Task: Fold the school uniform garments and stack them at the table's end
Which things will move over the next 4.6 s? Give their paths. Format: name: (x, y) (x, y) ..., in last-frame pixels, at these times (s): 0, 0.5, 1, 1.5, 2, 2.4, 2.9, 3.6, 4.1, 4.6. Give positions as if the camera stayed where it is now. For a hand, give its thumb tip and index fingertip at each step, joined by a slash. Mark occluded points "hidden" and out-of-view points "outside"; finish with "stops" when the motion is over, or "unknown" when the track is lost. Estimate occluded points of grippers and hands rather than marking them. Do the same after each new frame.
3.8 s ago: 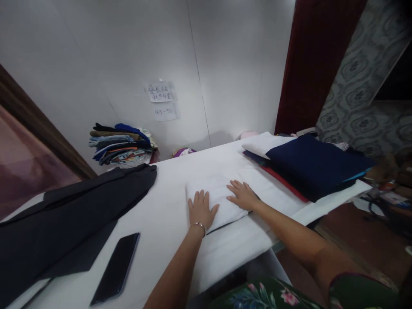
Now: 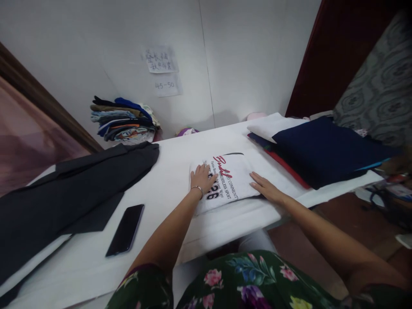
white sweatshirt with printed lettering: (225, 180) (223, 183) (223, 182) (225, 182) (228, 181) (228, 182) (228, 179) (229, 186) stops
left hand: (216, 174)/(210, 166) (213, 173)/(208, 167) (216, 164)/(212, 164) (207, 163)/(209, 168) (196, 169)/(193, 175) (198, 170)/(199, 176) (201, 171)/(202, 170) (198, 200)/(203, 193) (199, 196)/(203, 187) unknown
right hand: (251, 184)/(249, 174) (212, 168)/(211, 159) (216, 167)/(219, 166) (234, 160)/(238, 156) (246, 165)/(250, 161) (244, 163)/(242, 169) (244, 162)/(241, 163) (250, 177)/(247, 175) (258, 172)/(253, 171) (238, 175)/(241, 176)

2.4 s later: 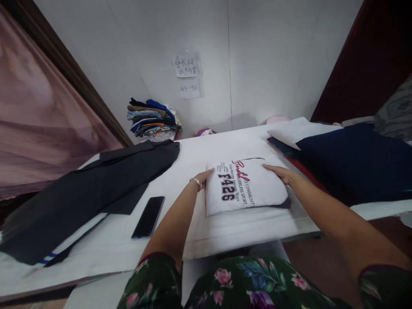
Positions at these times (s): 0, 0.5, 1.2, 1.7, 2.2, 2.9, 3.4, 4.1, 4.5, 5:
left hand: (215, 169)/(215, 176) (218, 171)/(219, 170) (214, 199)/(218, 192) (215, 195)/(219, 186) unknown
right hand: (262, 167)/(259, 173) (263, 166)/(258, 166) (269, 183)/(265, 180) (277, 178)/(271, 177) (254, 179)/(258, 180) (259, 171)/(265, 168) (259, 169)/(260, 161) (268, 209)/(258, 188) (274, 202)/(257, 196) (280, 212)/(258, 202)

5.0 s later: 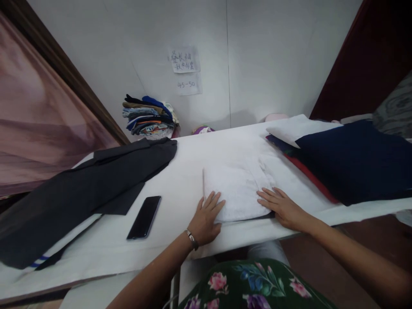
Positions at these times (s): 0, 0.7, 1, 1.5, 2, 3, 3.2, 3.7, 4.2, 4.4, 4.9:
left hand: (217, 222)/(224, 202) (235, 192)/(229, 178) unknown
right hand: (278, 211)/(256, 201) (243, 173)/(240, 165) (249, 159)/(250, 156) (249, 160)/(249, 155) (238, 171)/(238, 165) (250, 182)/(252, 173) (250, 182)/(252, 172) (250, 182)/(252, 172) (251, 182)/(252, 172) (251, 182)/(252, 173) (234, 175)/(234, 165)

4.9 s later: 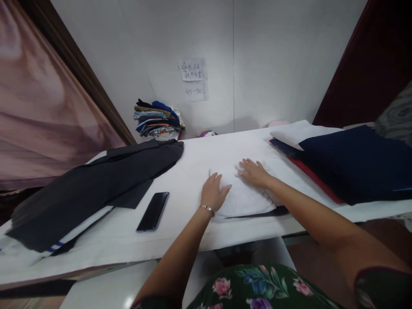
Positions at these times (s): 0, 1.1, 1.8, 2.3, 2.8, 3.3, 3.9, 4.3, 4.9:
left hand: (229, 187)/(222, 177) (235, 184)/(228, 176) (219, 181)/(214, 176) (223, 192)/(218, 189) (217, 190)/(215, 190) unknown
right hand: (239, 174)/(240, 164) (254, 164)/(253, 161) (280, 186)/(281, 178) (273, 189)/(277, 176) (274, 186)/(279, 177) (274, 182)/(275, 165) (252, 173)/(251, 159) (253, 174)/(254, 167) unknown

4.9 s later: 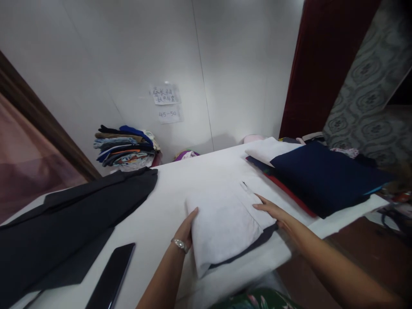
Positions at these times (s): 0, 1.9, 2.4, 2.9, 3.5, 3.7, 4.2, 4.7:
white sweatshirt with printed lettering: (228, 223) (277, 148) (275, 145) stops
dark gray blazer: (64, 230) (64, 230) (64, 230) (64, 230) (64, 230) (64, 230) (64, 230) (7, 273)

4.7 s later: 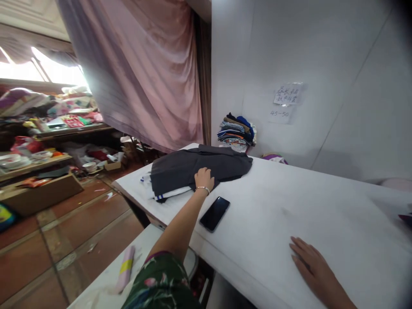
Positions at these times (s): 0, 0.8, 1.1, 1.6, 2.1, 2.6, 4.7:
dark gray blazer: (196, 169) (197, 167) (200, 173) (223, 188) (253, 207) (250, 215) (325, 243)
left hand: (213, 179)/(213, 172) (224, 153)/(223, 157) (274, 157)/(272, 162) unknown
right hand: (294, 260)/(286, 246) (293, 260)/(286, 246) (304, 249)/(296, 239) unknown

